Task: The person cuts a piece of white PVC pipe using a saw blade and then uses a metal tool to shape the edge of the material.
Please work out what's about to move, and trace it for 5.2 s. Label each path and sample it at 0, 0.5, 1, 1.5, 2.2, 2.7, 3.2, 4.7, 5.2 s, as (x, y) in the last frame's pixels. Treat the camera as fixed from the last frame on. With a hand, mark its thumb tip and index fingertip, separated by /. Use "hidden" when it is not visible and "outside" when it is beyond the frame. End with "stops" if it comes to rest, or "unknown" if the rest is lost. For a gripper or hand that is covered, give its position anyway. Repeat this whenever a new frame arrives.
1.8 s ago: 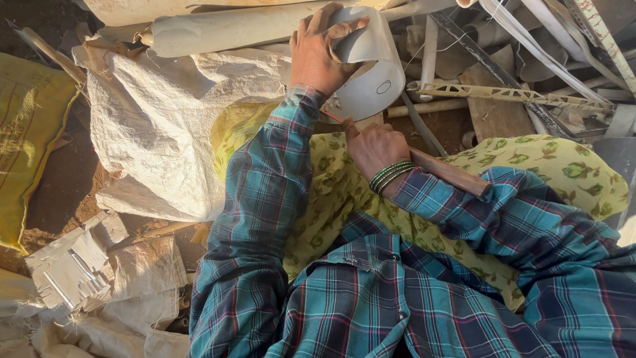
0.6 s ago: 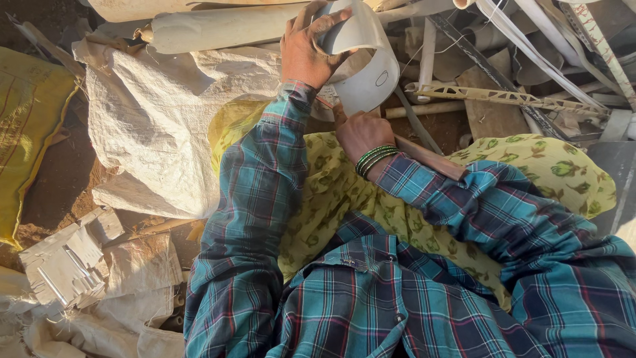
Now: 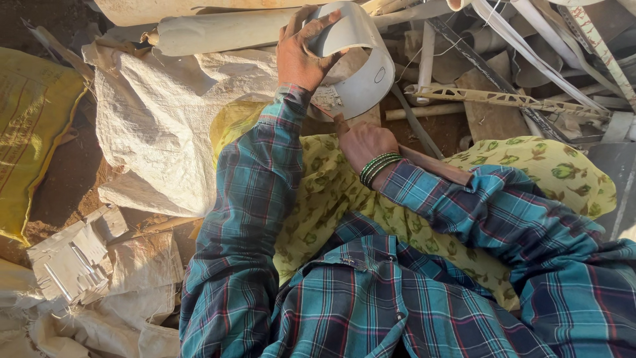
red blade with wooden handle: (393, 146) (386, 141) (377, 125) (391, 134) (384, 130) (404, 147) (402, 134) (402, 119) (401, 117)
right hand: (351, 130)/(340, 106) (351, 131)/(335, 102) (343, 119)/(334, 95) (350, 124)/(338, 100) (353, 123)/(341, 99) (359, 135)/(343, 109) (365, 125)/(348, 103) (371, 118)/(358, 95) (360, 113)/(347, 94)

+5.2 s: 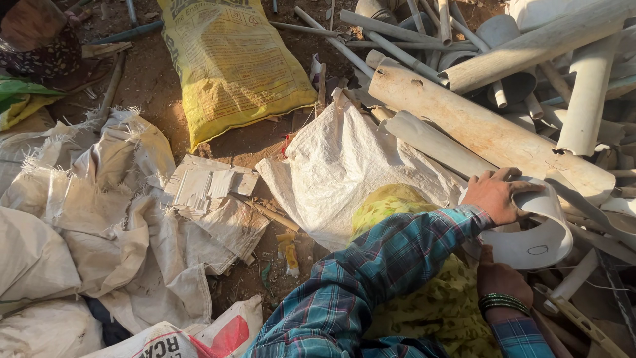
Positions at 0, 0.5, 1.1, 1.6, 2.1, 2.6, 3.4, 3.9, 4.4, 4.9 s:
red blade with wooden handle: (523, 303) (537, 336) (511, 321) (510, 342) (516, 321) (512, 324) (518, 313) (496, 309) (496, 300) (484, 271)
left hand: (530, 221)/(541, 189) (528, 217)/(544, 183) (525, 225)/(549, 196) (530, 226)/(551, 195) (531, 230)/(548, 198) (528, 232)/(548, 199) (524, 223)/(539, 191) (517, 219)/(538, 189) (518, 216)/(536, 186) (523, 216)/(537, 185)
right hand: (487, 268)/(485, 245) (491, 281)/(498, 277) (481, 282)/(486, 257) (481, 292)/(483, 263) (487, 280)/(493, 258) (483, 280)/(487, 261) (505, 298)/(504, 264) (482, 321)/(498, 275) (502, 309)/(489, 265) (465, 291)/(485, 270)

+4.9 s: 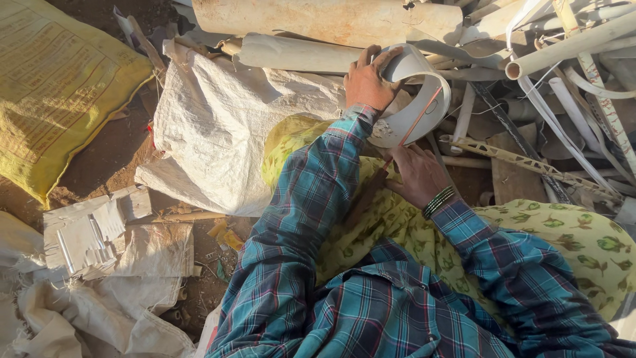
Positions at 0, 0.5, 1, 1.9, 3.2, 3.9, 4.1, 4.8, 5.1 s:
white PVC pipe ring: (411, 94) (411, 95) (414, 97) (417, 93) (431, 93) (429, 98) (429, 97) (427, 99) (426, 102)
red blade with wooden handle: (394, 154) (467, 115) (459, 132) (448, 149) (435, 146) (448, 134) (450, 142) (424, 164) (434, 175)
left hand: (402, 85)/(399, 48) (403, 87)/(403, 49) (407, 91)/(401, 54) (409, 88)/(405, 52) (424, 96)/(422, 62) (430, 107)/(432, 69) (422, 90)/(417, 59) stops
right hand: (388, 180)/(393, 154) (449, 123)/(470, 100) (447, 114)/(458, 113) (417, 129)/(425, 125) (422, 133)/(431, 128) (434, 122)/(438, 125) (451, 122)/(453, 118) (423, 182)/(415, 159) (428, 189)/(426, 181)

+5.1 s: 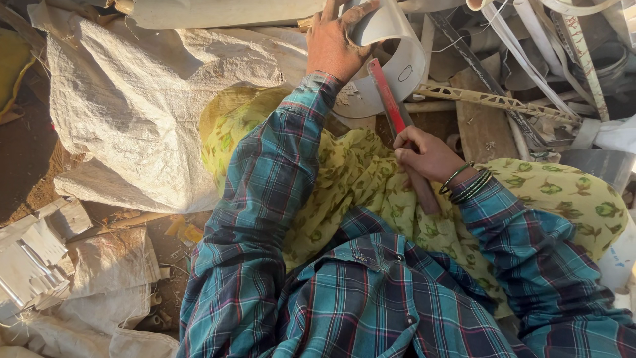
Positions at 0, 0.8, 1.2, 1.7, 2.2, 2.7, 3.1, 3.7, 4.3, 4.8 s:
white PVC pipe ring: (386, 54) (387, 61) (392, 58) (384, 65) (384, 68) (383, 62) (385, 60) (387, 59) (394, 58) (392, 67)
red blade with wooden handle: (402, 135) (399, 127) (400, 130) (414, 148) (403, 148) (388, 140) (382, 143) (399, 134) (392, 150) (392, 159)
left hand: (379, 45)/(372, 7) (389, 62)/(389, 21) (388, 69)/(394, 23) (350, 78)/(371, 19) (345, 78)/(378, 23) (350, 80)/(376, 14) (341, 72)/(378, 9) (354, 79)/(385, 10) (355, 74)/(388, 4) (354, 77)/(387, 15)
right hand: (398, 151)/(395, 143) (408, 138)/(396, 114) (409, 145)/(399, 119) (414, 151)/(402, 127) (414, 154)/(405, 132) (388, 132)/(388, 118) (380, 148)/(379, 124) (404, 130)/(398, 100) (391, 144)/(393, 106) (399, 169)/(379, 127)

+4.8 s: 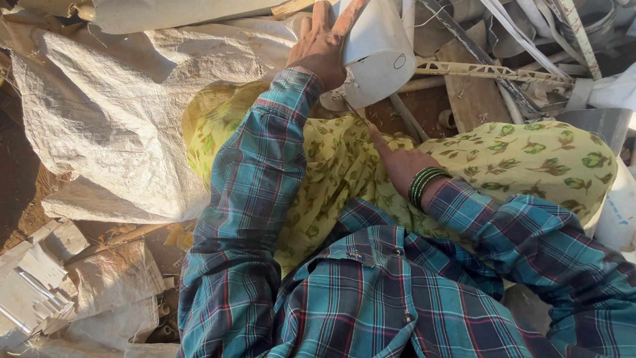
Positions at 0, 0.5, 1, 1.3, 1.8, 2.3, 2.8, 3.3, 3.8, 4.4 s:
white PVC pipe ring: (376, 52) (371, 50) (373, 49) (374, 50) (379, 50) (376, 48) (377, 48) (372, 46) (354, 46) (363, 49)
red blade with wooden handle: (386, 149) (384, 138) (379, 139) (375, 142) (377, 144) (367, 130) (366, 113) (374, 118) (383, 123) (392, 124)
left hand: (337, 66)/outside (333, 62)/outside (336, 65)/outside (332, 67)/outside (336, 64)/outside (340, 65)/outside (335, 71)/outside (343, 61)/outside (349, 53)/outside (367, 58)/(365, 9)
right hand: (393, 159)/(368, 117) (392, 147)/(366, 111) (385, 141)/(359, 107) (385, 149)/(359, 113) (379, 150)/(358, 111) (373, 141)/(355, 107) (377, 131)/(357, 85) (380, 126)/(351, 85) (385, 123)/(353, 101) (374, 129)/(348, 96)

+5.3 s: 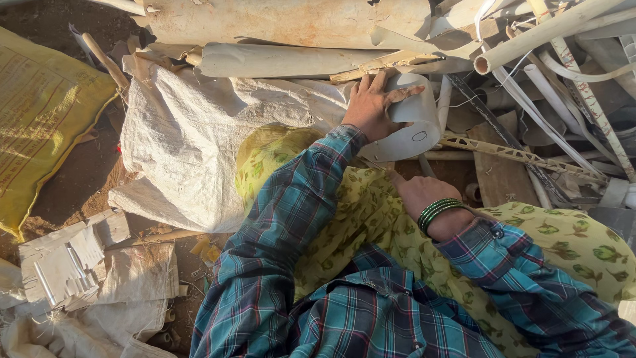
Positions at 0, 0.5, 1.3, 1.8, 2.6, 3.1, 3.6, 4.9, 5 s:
red blade with wooden handle: (427, 191) (419, 179) (426, 170) (421, 168) (420, 170) (420, 168) (421, 185) (424, 183) (431, 197)
left hand: (412, 128)/(424, 89) (412, 128)/(426, 90) (412, 127)/(427, 86) (374, 117)/(407, 68) (374, 119)/(405, 69) stops
right hand: (410, 185)/(389, 160) (407, 180)/(393, 150) (401, 168)/(401, 153) (400, 167)/(392, 145) (399, 168)/(391, 146) (398, 166)/(389, 139) (402, 178)/(390, 151) (407, 181)/(394, 154) (409, 191)/(395, 166)

